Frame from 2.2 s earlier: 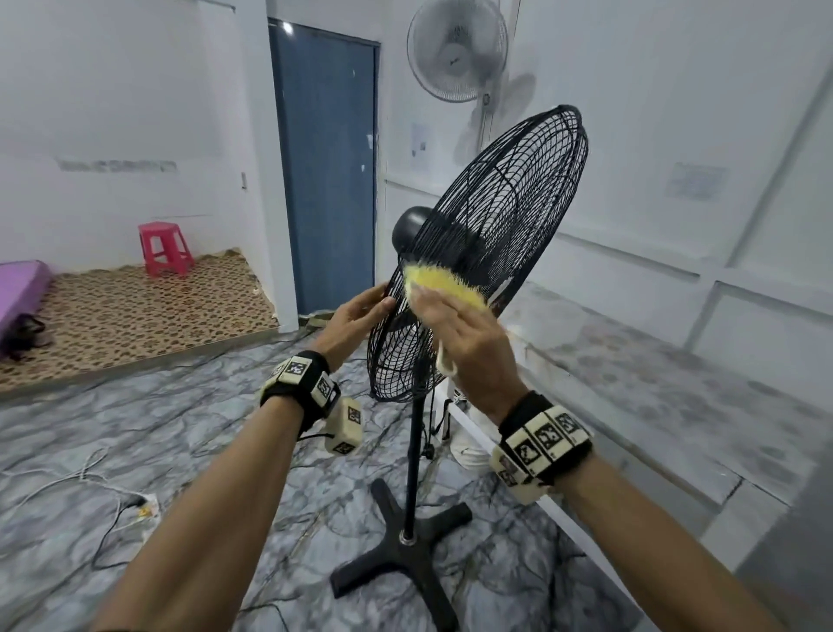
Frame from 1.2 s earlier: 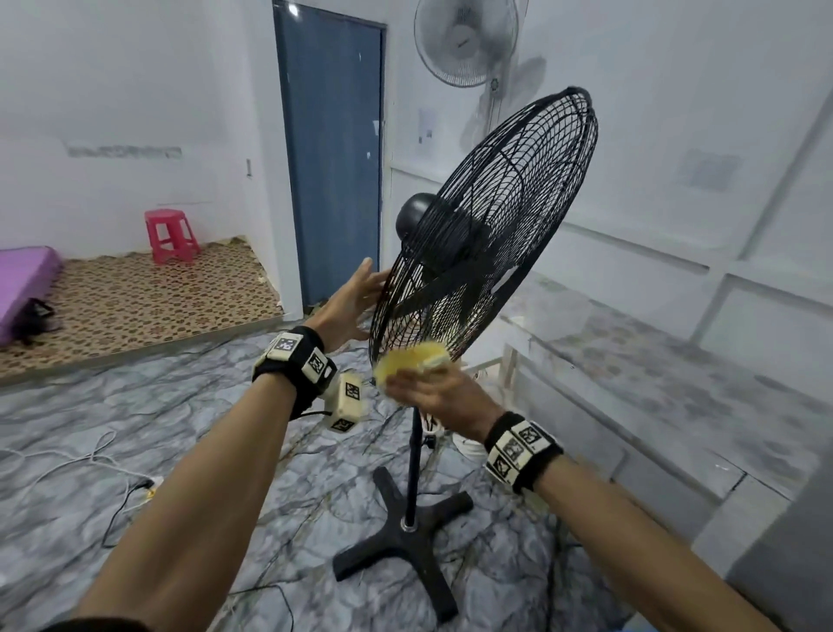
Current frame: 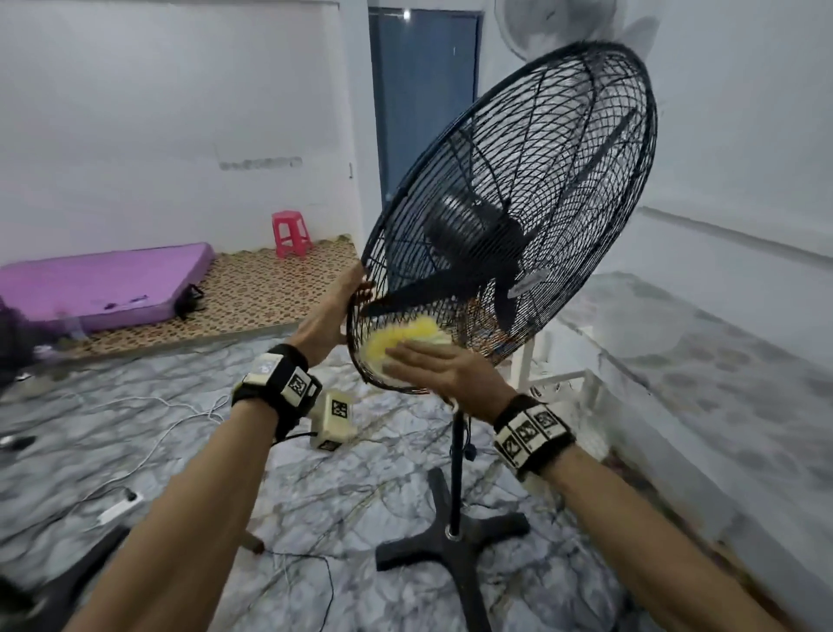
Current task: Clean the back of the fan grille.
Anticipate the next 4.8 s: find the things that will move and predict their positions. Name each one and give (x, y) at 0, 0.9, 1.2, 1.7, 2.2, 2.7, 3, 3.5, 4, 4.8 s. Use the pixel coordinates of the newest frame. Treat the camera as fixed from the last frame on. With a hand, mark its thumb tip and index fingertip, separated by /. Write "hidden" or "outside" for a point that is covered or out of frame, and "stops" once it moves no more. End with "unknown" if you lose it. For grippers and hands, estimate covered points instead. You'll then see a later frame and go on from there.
yellow-bristled hand brush: (405, 345) (450, 308) (450, 308) (432, 343) (465, 327) (467, 305) (468, 301) (455, 334) (487, 297) (475, 314)
left hand: (360, 261)/(374, 270) (382, 277)/(373, 255) (385, 282)/(371, 255) (402, 287)/(369, 250) (398, 288)/(364, 262) (410, 303)/(370, 266) (407, 301)/(367, 270) (405, 300)/(363, 266) (405, 304)/(366, 263) (406, 300)/(368, 271)
right hand: (421, 368)/(387, 357) (465, 323)/(473, 322) (465, 320)/(473, 320) (455, 336)/(455, 339) (488, 327)/(491, 327) (485, 305)/(490, 308) (489, 302)/(490, 305) (476, 327)/(480, 331) (512, 298)/(511, 304) (500, 304)/(500, 314)

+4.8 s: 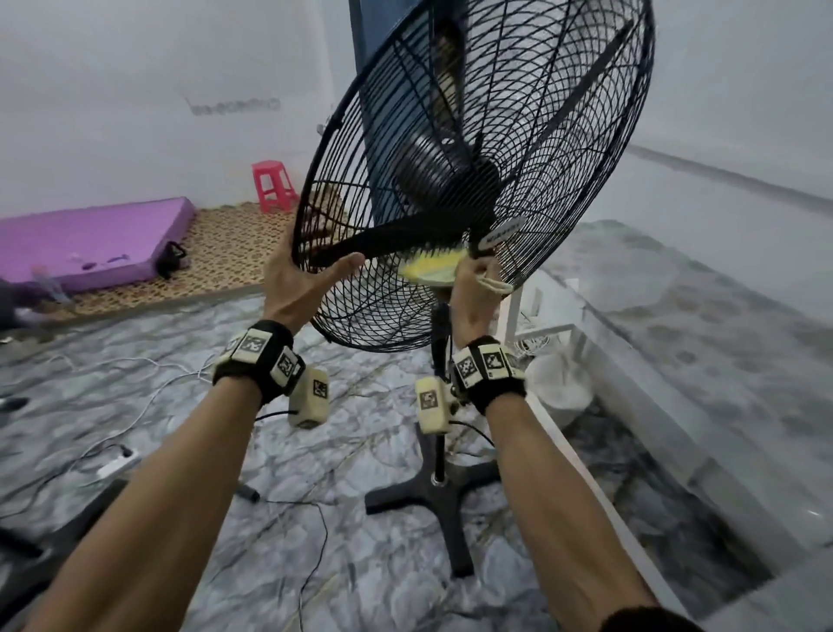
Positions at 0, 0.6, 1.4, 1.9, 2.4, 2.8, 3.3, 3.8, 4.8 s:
yellow-bristled hand brush: (439, 268) (484, 247) (474, 268) (480, 259) (423, 288) (454, 274) (396, 303) (420, 299) (357, 336)
black pedestal fan with wire grille: (475, 169) (477, 171) (478, 175) (466, 190) (456, 183) (462, 182) (460, 185) (458, 188) (424, 201)
left hand: (356, 253)/(317, 221) (345, 249)/(313, 224) (357, 253)/(315, 217) (349, 250)/(311, 224) (351, 248)/(307, 210) (352, 253)/(316, 219) (351, 254)/(308, 218) (354, 257)/(316, 218) (320, 273)/(322, 263)
right hand: (465, 256)/(465, 268) (501, 251)/(502, 255) (500, 259)/(503, 264) (499, 261)/(502, 263) (448, 274)/(447, 280) (473, 272)/(475, 275) (416, 296)/(420, 302) (434, 299)/(441, 303) (368, 341)/(372, 351)

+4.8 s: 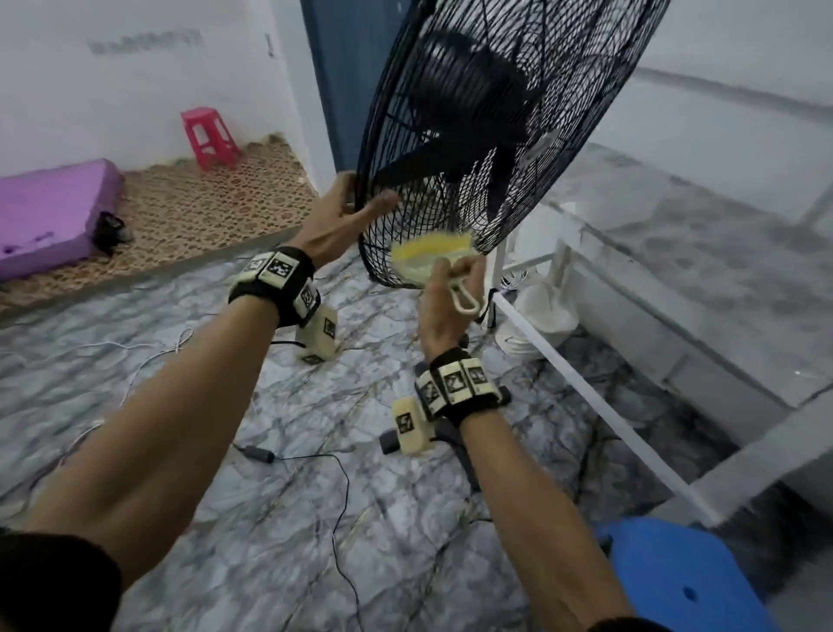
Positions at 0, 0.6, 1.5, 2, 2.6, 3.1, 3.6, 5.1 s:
yellow-bristled hand brush: (432, 258) (394, 267) (386, 273) (396, 280) (381, 294) (399, 291) (387, 271) (430, 273)
black pedestal fan with wire grille: (497, 102) (472, 110) (471, 110) (475, 104) (465, 106) (467, 104) (468, 98) (516, 87)
left hand: (392, 193)/(374, 187) (393, 197)/(375, 186) (393, 199)/(374, 187) (395, 195)/(373, 188) (383, 210)/(377, 199) (379, 214)/(372, 207) (382, 210)/(369, 204) (407, 220)/(372, 231)
right hand: (443, 262)/(451, 271) (400, 281)/(403, 294) (399, 285)/(403, 285) (400, 287)/(414, 284) (374, 321)/(379, 286) (391, 309)/(392, 297) (383, 287)/(380, 283) (447, 270)/(445, 286)

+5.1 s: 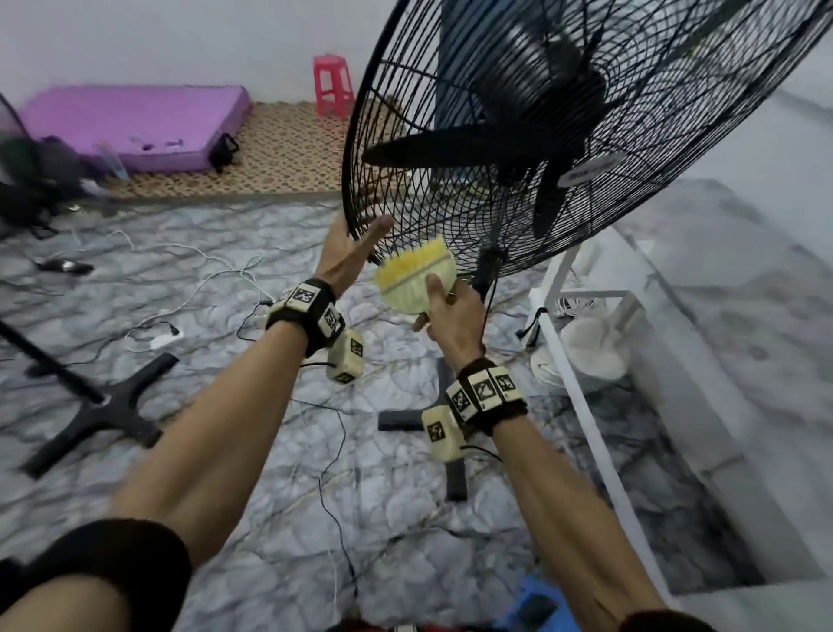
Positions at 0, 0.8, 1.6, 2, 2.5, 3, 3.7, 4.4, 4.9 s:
yellow-bristled hand brush: (415, 275) (426, 261) (461, 270) (454, 254) (468, 258) (490, 241) (486, 230) (495, 225) (523, 230)
left hand: (393, 214)/(375, 214) (391, 210)/(377, 205) (417, 225)/(368, 196) (405, 226)/(351, 188) (408, 223)/(349, 189) (407, 224)/(347, 192) (407, 223)/(343, 193) (407, 223)/(352, 193) (409, 217)/(355, 185)
right hand: (432, 278)/(428, 293) (437, 261)/(438, 284) (472, 272)/(469, 292) (473, 257)/(473, 276) (485, 256)/(484, 272) (508, 243)/(505, 249) (503, 235)/(501, 243) (515, 232)/(512, 241) (539, 230)/(537, 241)

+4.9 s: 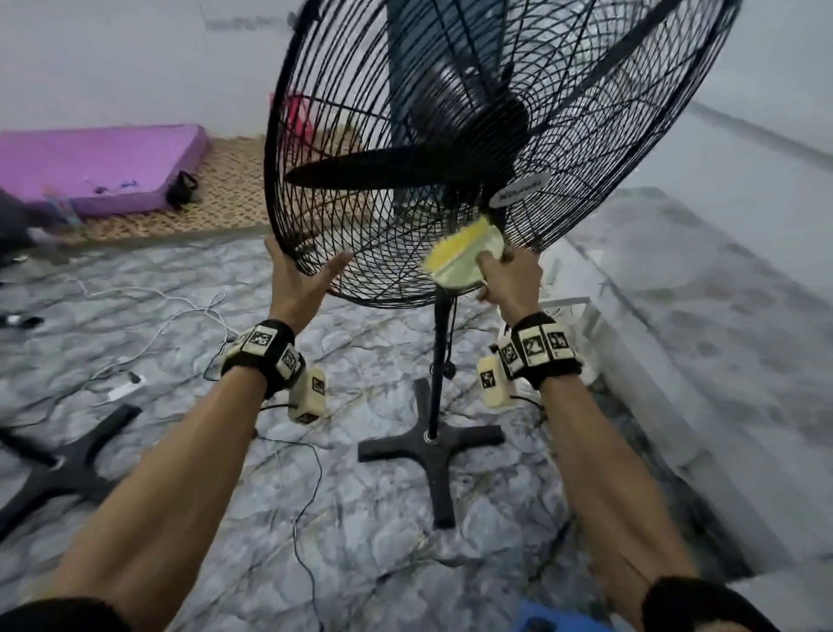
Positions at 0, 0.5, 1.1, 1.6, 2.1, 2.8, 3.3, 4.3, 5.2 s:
yellow-bristled hand brush: (465, 254) (462, 239) (494, 223) (503, 235) (525, 223) (504, 236) (418, 294) (379, 320) (368, 330)
black pedestal fan with wire grille: (492, 117) (494, 123) (497, 121) (497, 120) (490, 126) (490, 128) (478, 129) (452, 148) (423, 163)
left hand: (350, 251)/(295, 223) (347, 252)/(289, 222) (351, 260)/(298, 233) (364, 277)/(301, 238) (362, 278)/(322, 250) (363, 280)/(326, 252) (363, 272)/(324, 247) (354, 284)/(337, 249) (337, 292)/(342, 252)
right hand: (481, 254)/(480, 264) (482, 245)/(484, 259) (513, 229)/(510, 240) (522, 252)/(545, 246) (531, 238)/(569, 219) (505, 255)/(540, 238) (431, 301)/(459, 273) (386, 329)/(417, 309) (370, 350)/(370, 351)

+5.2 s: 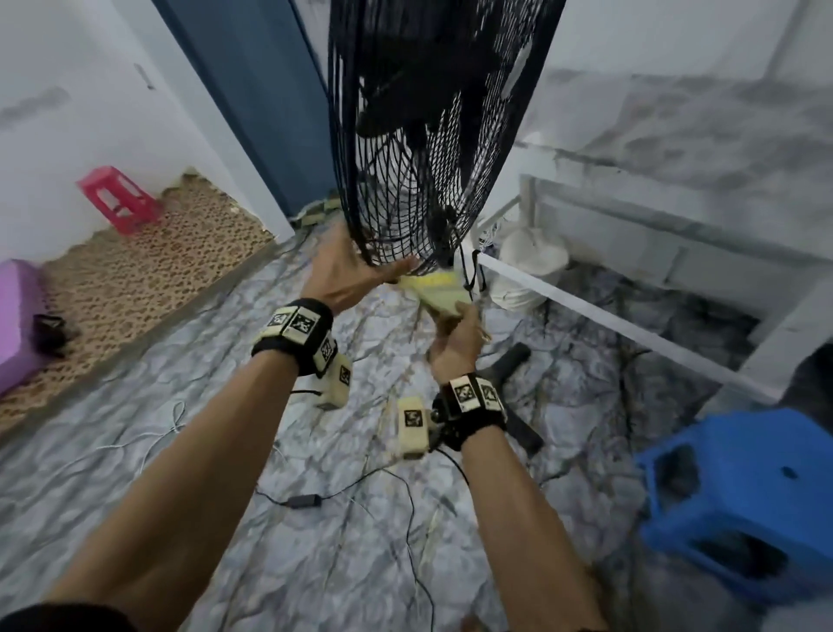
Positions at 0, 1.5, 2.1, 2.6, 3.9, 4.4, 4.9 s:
yellow-bristled hand brush: (439, 291) (457, 277) (426, 298) (457, 277) (469, 252) (487, 222) (486, 218)
black pedestal fan with wire grille: (436, 72) (434, 33) (436, 34) (433, 39) (419, 48) (442, 31) (433, 37)
left hand: (412, 258)/(377, 226) (420, 268)/(372, 259) (420, 263)/(379, 253) (416, 272)/(381, 263) (433, 248)/(381, 274) (452, 214)/(373, 276) (439, 224)/(367, 277)
right hand: (452, 307)/(454, 307) (454, 301)/(457, 302) (435, 325)/(437, 322) (456, 296)/(456, 294) (479, 253)/(481, 263) (495, 230)/(498, 238) (498, 222)/(499, 227)

